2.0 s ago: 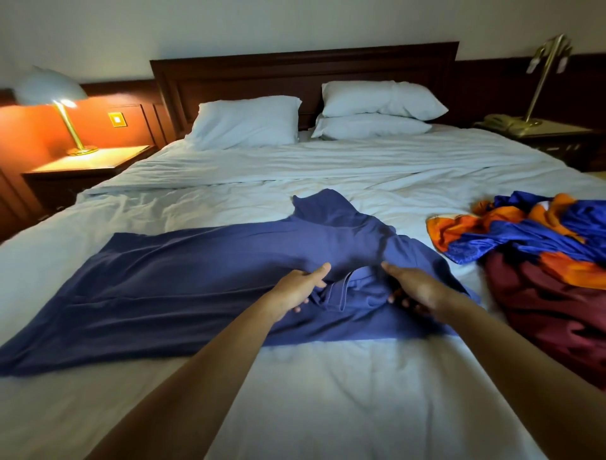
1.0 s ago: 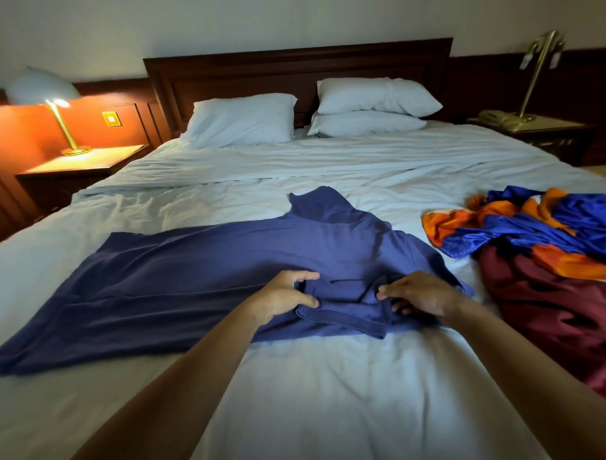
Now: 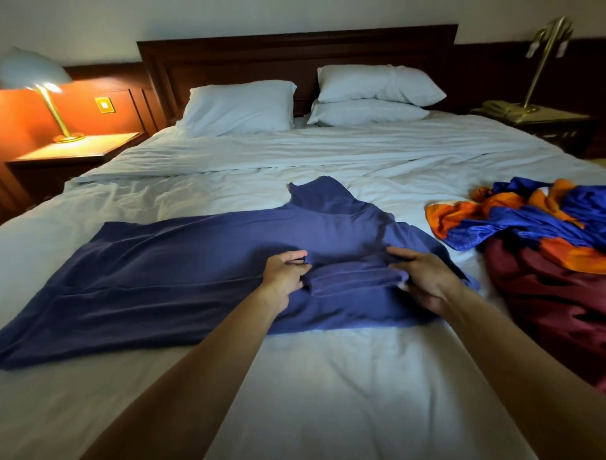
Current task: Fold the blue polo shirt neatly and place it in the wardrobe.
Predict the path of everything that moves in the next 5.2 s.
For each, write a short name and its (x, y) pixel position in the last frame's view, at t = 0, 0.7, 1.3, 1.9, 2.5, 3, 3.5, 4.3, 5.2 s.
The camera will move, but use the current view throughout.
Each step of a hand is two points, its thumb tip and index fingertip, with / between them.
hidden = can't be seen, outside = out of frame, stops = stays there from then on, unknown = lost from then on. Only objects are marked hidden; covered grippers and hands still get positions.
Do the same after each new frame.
blue polo shirt: (251, 266) (251, 266) (253, 265) (239, 269) (233, 270) (238, 326) (223, 386) (250, 355) (242, 339)
left hand: (309, 271)/(308, 256) (315, 299)/(316, 280) (319, 304)/(317, 284) (98, 365)/(152, 315) (40, 341)/(100, 314) outside/(37, 391) outside (247, 362)/(243, 323) (195, 306)/(182, 280)
right hand: (392, 272)/(384, 252) (391, 307)/(390, 276) (401, 298)/(398, 277) (367, 321)/(341, 288) (385, 309)/(345, 293) (433, 385)/(372, 361) (432, 411)/(406, 403) (510, 334)/(502, 324) (293, 309)/(300, 280)

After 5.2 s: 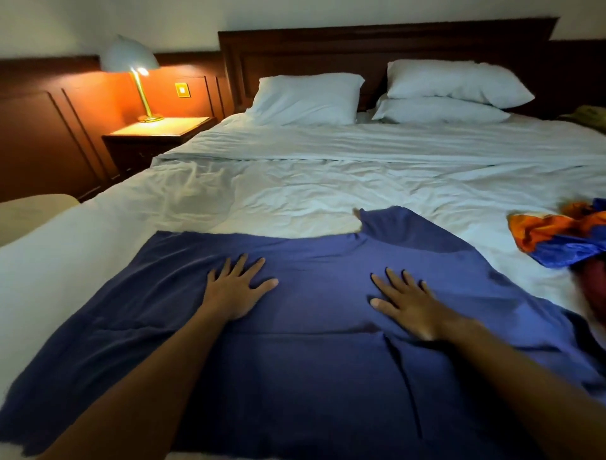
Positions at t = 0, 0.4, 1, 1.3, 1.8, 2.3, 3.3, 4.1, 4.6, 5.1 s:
blue polo shirt: (317, 318) (317, 318) (300, 323) (304, 339) (313, 357) (310, 359) (335, 362) (352, 362) (340, 359) (344, 359)
left hand: (274, 280)/(261, 256) (249, 249)/(239, 227) (211, 255)/(211, 251) (163, 295)/(176, 290) (158, 306)/(159, 296) (360, 311)/(345, 285) (395, 288)/(397, 289) (419, 296)/(412, 285) (411, 288)/(398, 284) (416, 301)/(403, 296)
right hand: (370, 298)/(373, 272) (360, 253)/(358, 229) (407, 260)/(412, 251) (449, 293)/(439, 280) (470, 347)/(475, 342) (410, 242)/(404, 229) (482, 282)/(478, 294) (483, 285)/(473, 252) (488, 284)/(485, 283) (492, 270)/(506, 288)

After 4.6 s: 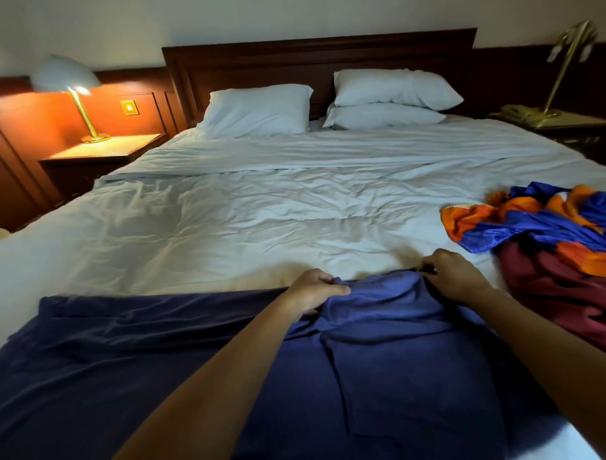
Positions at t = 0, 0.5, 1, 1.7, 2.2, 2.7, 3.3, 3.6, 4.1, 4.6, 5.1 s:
blue polo shirt: (289, 368) (289, 367) (285, 365) (289, 365) (268, 369) (263, 369) (224, 389) (236, 387) (279, 394) (358, 372) (356, 380)
left hand: (350, 288)/(340, 285) (355, 300)/(345, 296) (346, 332)/(371, 314) (344, 299)/(337, 272) (260, 301)/(266, 282) (105, 329)/(107, 304) (18, 389)/(51, 326) (66, 363)/(82, 326) (100, 316)/(107, 305) (289, 311)/(283, 281) (272, 405)/(276, 378)
right hand: (422, 275)/(420, 274) (421, 262)/(435, 277) (409, 324)/(400, 291) (421, 299)/(411, 273) (409, 294)/(409, 268) (199, 364)/(228, 319) (192, 366)/(215, 320) (193, 364)/(216, 320) (260, 330)/(260, 312) (367, 352)/(366, 329) (315, 363)/(317, 357)

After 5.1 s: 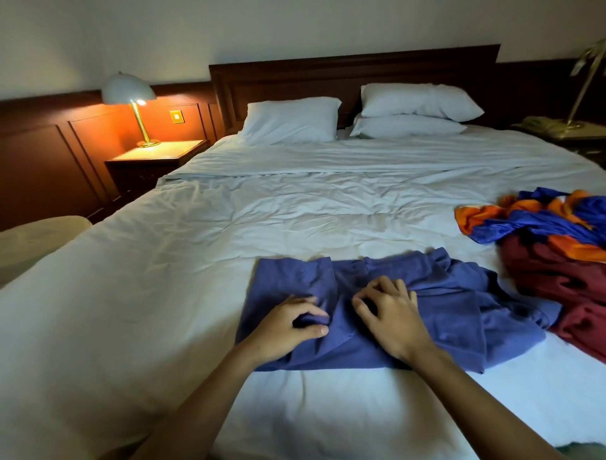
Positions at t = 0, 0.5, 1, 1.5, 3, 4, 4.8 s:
blue polo shirt: (383, 315) (387, 311) (388, 314) (383, 313) (383, 313) (370, 313) (298, 317)
left hand: (327, 325)/(327, 313) (286, 297)/(295, 292) (322, 347)/(324, 306) (300, 294)/(297, 278) (292, 287)/(283, 271) (300, 288)/(301, 279) (277, 282)/(267, 277)
right hand: (357, 299)/(355, 302) (327, 340)/(338, 344) (343, 320)/(349, 322) (320, 317)/(318, 309) (367, 281)/(368, 258) (434, 256)/(426, 251) (318, 288)/(313, 295)

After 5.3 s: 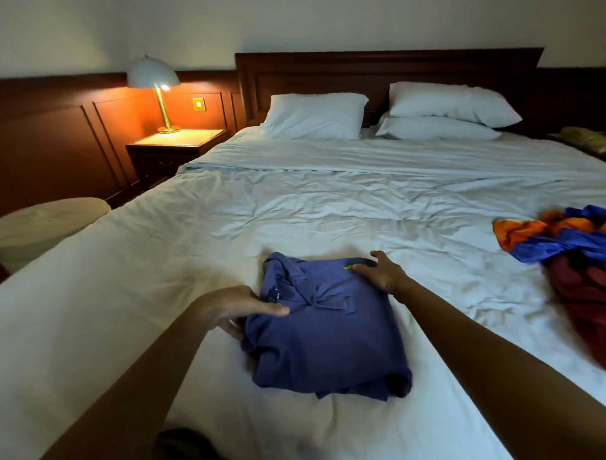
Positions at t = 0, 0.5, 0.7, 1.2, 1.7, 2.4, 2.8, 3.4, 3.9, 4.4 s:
blue polo shirt: (328, 327) (349, 319) (374, 333) (376, 336) (376, 360) (376, 358) (372, 367) stops
left hand: (290, 313)/(276, 316) (304, 270)/(306, 260) (334, 278)/(302, 250) (329, 316)/(307, 298) (315, 297)/(305, 309) (316, 279)/(308, 271) (337, 294)/(344, 260) (321, 287)/(327, 288) (335, 285)/(335, 282) (338, 284)/(345, 284)
right hand: (352, 266)/(370, 254) (426, 293)/(435, 265) (454, 348)/(465, 320) (426, 323)/(426, 299) (434, 317)/(453, 297) (428, 299)/(439, 299) (398, 286)/(385, 256) (435, 299)/(428, 297) (412, 288)/(412, 278) (411, 298)/(407, 289)

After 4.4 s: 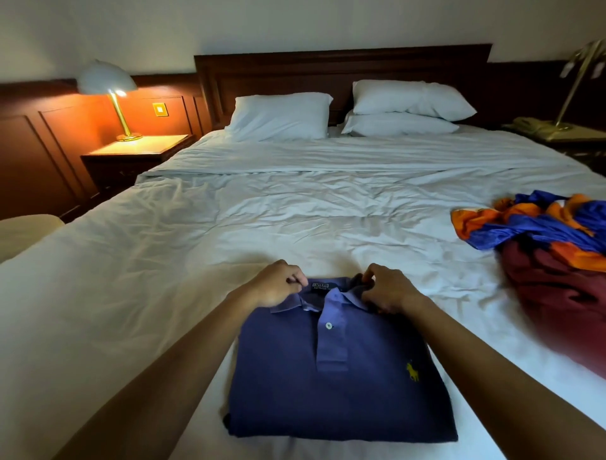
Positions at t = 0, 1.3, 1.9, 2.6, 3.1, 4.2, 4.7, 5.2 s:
left hand: (298, 287)/(305, 287) (297, 269)/(291, 273) (302, 265)/(284, 271) (313, 295)/(308, 293) (284, 297)/(295, 281) (303, 290)/(290, 284) (301, 291)/(306, 289) (301, 287)/(301, 289)
right hand: (370, 295)/(366, 286) (354, 272)/(366, 279) (351, 266)/(360, 280) (325, 299)/(325, 288) (350, 303)/(340, 285) (341, 276)/(339, 284) (363, 274)/(364, 274) (359, 281)/(363, 282)

